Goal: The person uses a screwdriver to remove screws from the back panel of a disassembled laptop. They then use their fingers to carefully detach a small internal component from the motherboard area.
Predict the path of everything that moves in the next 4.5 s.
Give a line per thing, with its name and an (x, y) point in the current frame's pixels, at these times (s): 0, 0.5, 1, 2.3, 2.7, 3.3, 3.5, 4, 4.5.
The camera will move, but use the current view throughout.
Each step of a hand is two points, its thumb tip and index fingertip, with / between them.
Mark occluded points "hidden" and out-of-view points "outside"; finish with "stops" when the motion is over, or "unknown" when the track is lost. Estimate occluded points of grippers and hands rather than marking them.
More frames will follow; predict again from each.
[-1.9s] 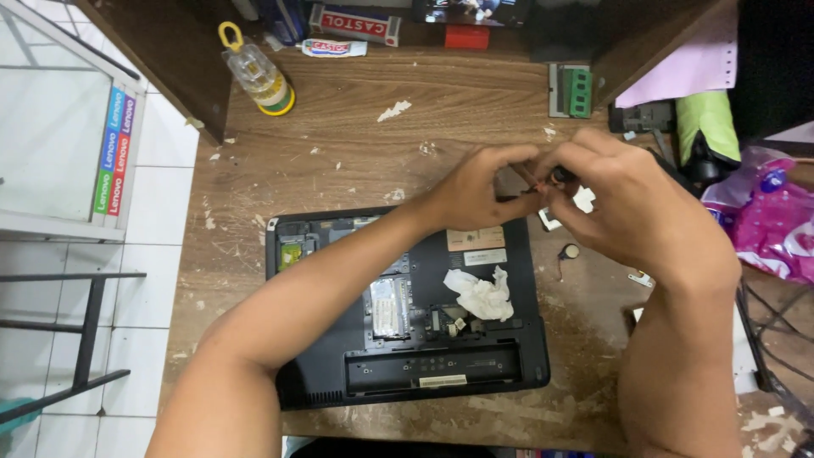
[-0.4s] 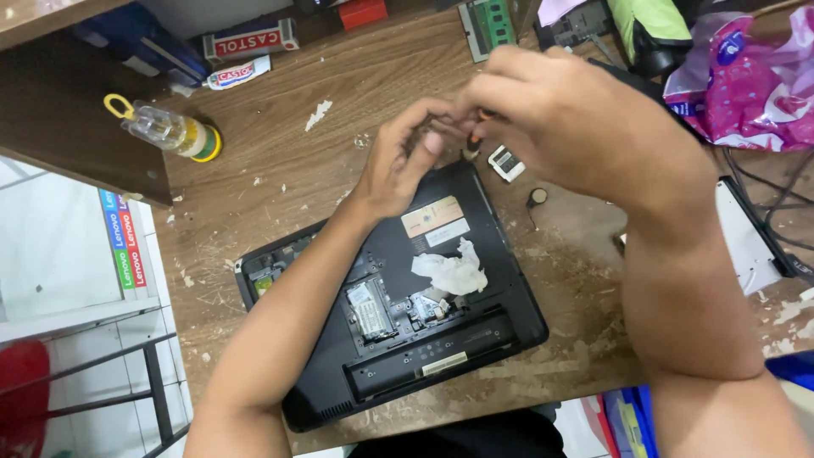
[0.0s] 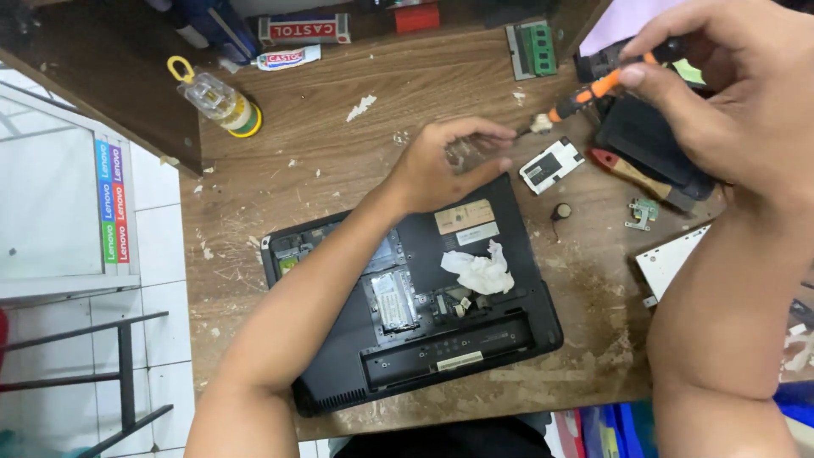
orange and black screwdriver: (600, 88) (577, 97) (578, 90) hidden hidden (289, 215) (256, 210) (239, 222) hidden
left hand: (507, 161)/(514, 138) (497, 155)/(502, 141) (489, 135)/(492, 121) (260, 217)/(275, 207) (288, 306)/(283, 297) (287, 332)/(275, 332) (288, 336)/(274, 328) (281, 344)/(267, 323) (262, 340)/(229, 303)
right hand: (621, 58)/(634, 48) (608, 62)/(628, 47) (613, 47)/(640, 33) unknown

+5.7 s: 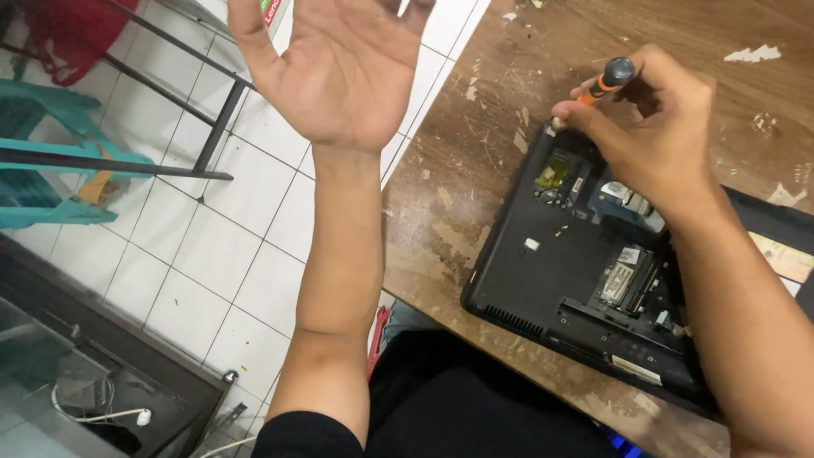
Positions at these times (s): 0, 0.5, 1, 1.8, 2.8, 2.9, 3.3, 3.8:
orange and black screwdriver: (594, 92) (595, 92) (607, 97) hidden (597, 85) (606, 93) (627, 72) (601, 92)
right hand: (554, 106)/(592, 95) (556, 101)/(602, 95) (564, 109)/(608, 102) (571, 102)/(598, 95) (585, 103)/(572, 108) (575, 106)/(579, 96) (577, 109)/(582, 99) (556, 115)/(585, 118)

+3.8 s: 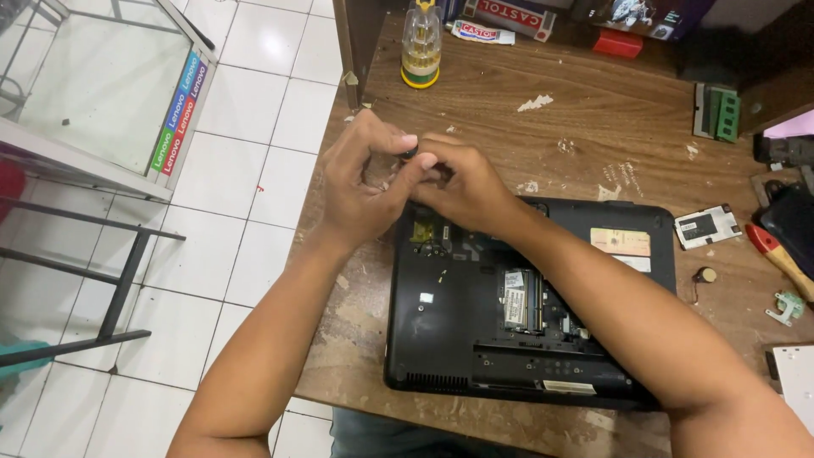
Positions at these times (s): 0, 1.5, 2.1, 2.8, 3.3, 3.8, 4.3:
right hand: (391, 183)/(413, 179) (404, 183)/(394, 174) (388, 186)/(403, 178) (397, 177)/(412, 175) (396, 189)/(397, 176) (410, 173)/(401, 178) (408, 171)/(398, 169)

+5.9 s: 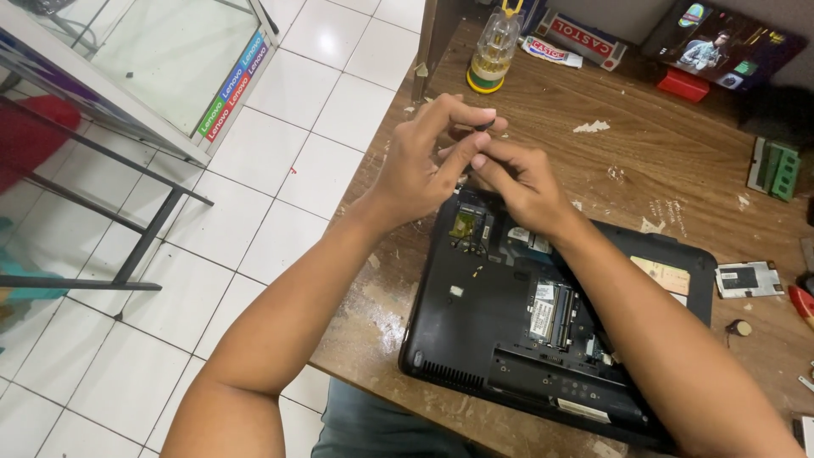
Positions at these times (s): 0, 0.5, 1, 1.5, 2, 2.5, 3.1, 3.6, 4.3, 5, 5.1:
right hand: (474, 156)/(469, 175) (461, 169)/(461, 148) (465, 169)/(459, 148) (464, 173)/(461, 153) (464, 168)/(458, 145) (465, 168)/(462, 144) (465, 173)/(463, 151) (472, 167)/(456, 152) (460, 163)/(466, 155) (466, 164)/(456, 152) (468, 166)/(456, 144)

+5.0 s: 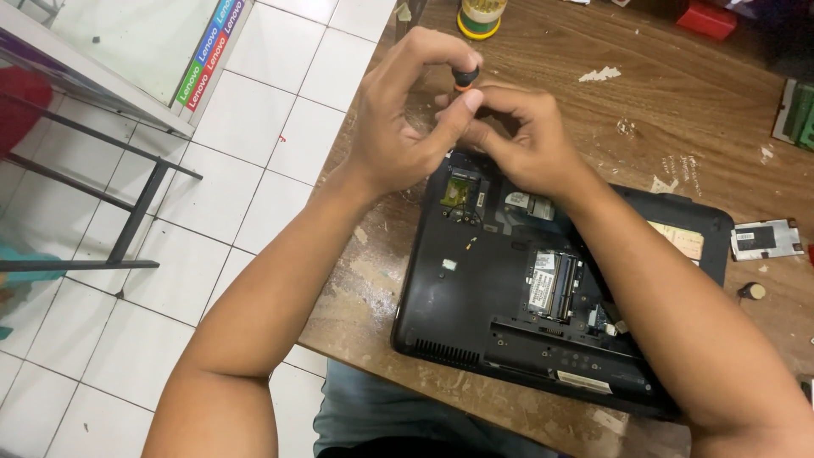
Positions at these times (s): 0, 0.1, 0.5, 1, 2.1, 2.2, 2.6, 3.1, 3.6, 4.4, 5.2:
left hand: (475, 87)/(467, 72) (469, 87)/(476, 67) (479, 95)/(486, 70) (475, 87)/(485, 63) (484, 93)/(480, 74) (490, 100)/(470, 77) (489, 97)/(485, 77) (493, 100)/(479, 77) (494, 103)/(482, 71) (489, 96)/(483, 67) (473, 81)/(479, 55)
right hand: (455, 121)/(444, 108) (457, 123)/(444, 98) (458, 115)/(449, 115) (456, 115)/(454, 104) (451, 121)/(437, 103) (447, 124)/(447, 99) (451, 122)/(450, 104) (449, 129)/(450, 110) (452, 120)/(460, 116) (451, 121)/(451, 101) (453, 119)/(436, 94)

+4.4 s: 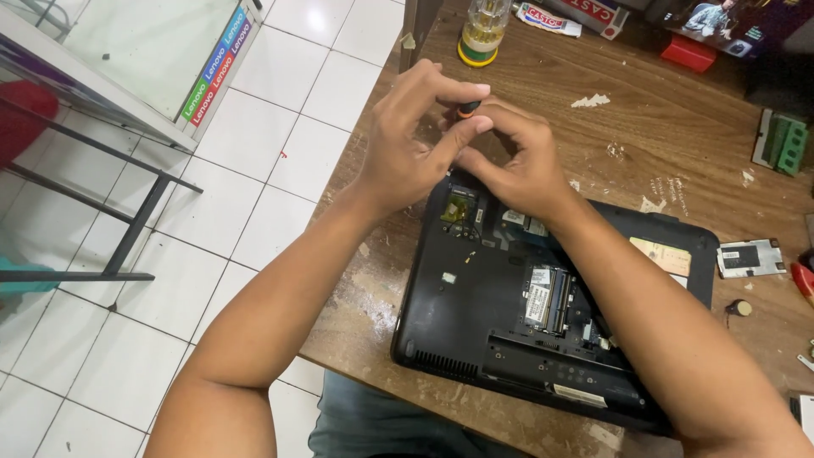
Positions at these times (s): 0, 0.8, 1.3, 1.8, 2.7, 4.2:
left hand: (491, 121)/(486, 95) (477, 107)/(482, 85) (485, 115)/(489, 91) stops

